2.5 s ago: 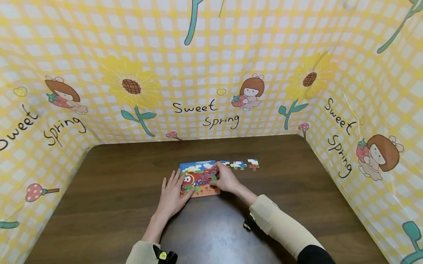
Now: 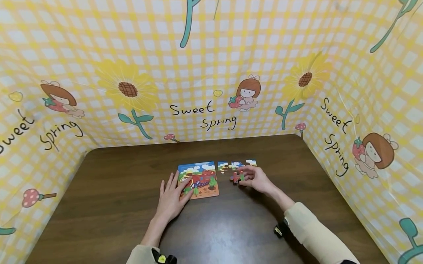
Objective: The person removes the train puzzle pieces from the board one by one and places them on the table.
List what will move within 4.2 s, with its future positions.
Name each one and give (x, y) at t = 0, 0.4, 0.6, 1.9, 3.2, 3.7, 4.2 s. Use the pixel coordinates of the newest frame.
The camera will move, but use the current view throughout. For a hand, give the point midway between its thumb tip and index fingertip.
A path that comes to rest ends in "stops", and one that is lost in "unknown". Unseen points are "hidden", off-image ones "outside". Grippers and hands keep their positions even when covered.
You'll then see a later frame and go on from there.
red and green puzzle piece: (237, 178) (247, 178) (251, 178) (256, 178) hidden (256, 179) (256, 179)
right hand: (231, 176) (241, 176) (244, 176) (250, 175) (237, 164) (214, 166) (198, 174)

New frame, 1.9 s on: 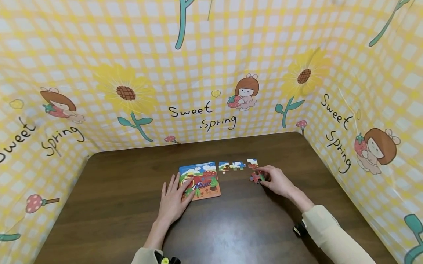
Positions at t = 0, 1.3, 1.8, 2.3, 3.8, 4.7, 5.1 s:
right hand: (251, 175) (238, 164) (214, 167) (198, 175) (193, 181) stops

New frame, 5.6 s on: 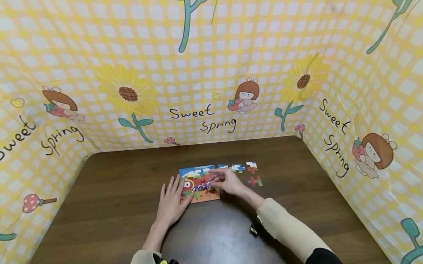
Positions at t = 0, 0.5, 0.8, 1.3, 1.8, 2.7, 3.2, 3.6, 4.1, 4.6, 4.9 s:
red puzzle piece with blue train wheels: (206, 182) (225, 184) (233, 184) (238, 183) stops
right hand: (202, 177) (220, 179) (227, 180) (233, 179) (235, 180) (235, 180) (236, 179) (236, 178) (227, 172) (203, 174) (192, 176)

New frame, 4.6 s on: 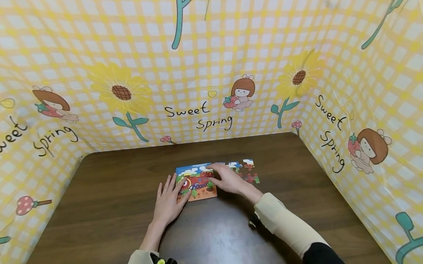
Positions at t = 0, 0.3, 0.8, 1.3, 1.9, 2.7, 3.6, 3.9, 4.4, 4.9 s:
train face puzzle piece: (184, 183) (184, 183) (184, 183) (184, 184) (186, 183) (184, 183) (191, 184) stops
right hand: (200, 172) (189, 174) (186, 178) (184, 180) (184, 181) (186, 176) (185, 185) (186, 182) stops

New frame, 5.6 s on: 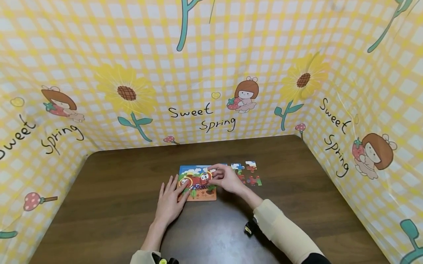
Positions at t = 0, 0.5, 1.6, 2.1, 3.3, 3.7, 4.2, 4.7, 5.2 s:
train face puzzle piece: (206, 177) (220, 178) (225, 180) stops
right hand: (201, 175) (216, 176) (219, 179) (221, 180) (214, 176) (203, 187) (201, 190) stops

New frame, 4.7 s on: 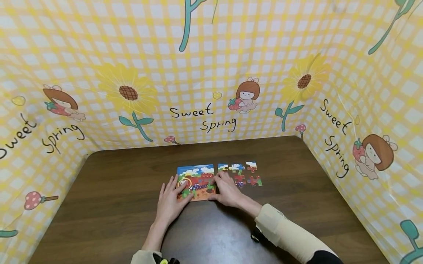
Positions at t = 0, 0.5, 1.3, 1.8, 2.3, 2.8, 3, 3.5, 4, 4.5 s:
orange corner puzzle piece with cactus: (210, 193) (209, 192) (207, 191) (206, 190) (208, 190) (215, 189) (225, 189) (242, 190) (253, 192) (258, 193)
right hand: (202, 191) (201, 190) (199, 186) (198, 187) (200, 187) (212, 186) (220, 186) (237, 188) (248, 191) (252, 190)

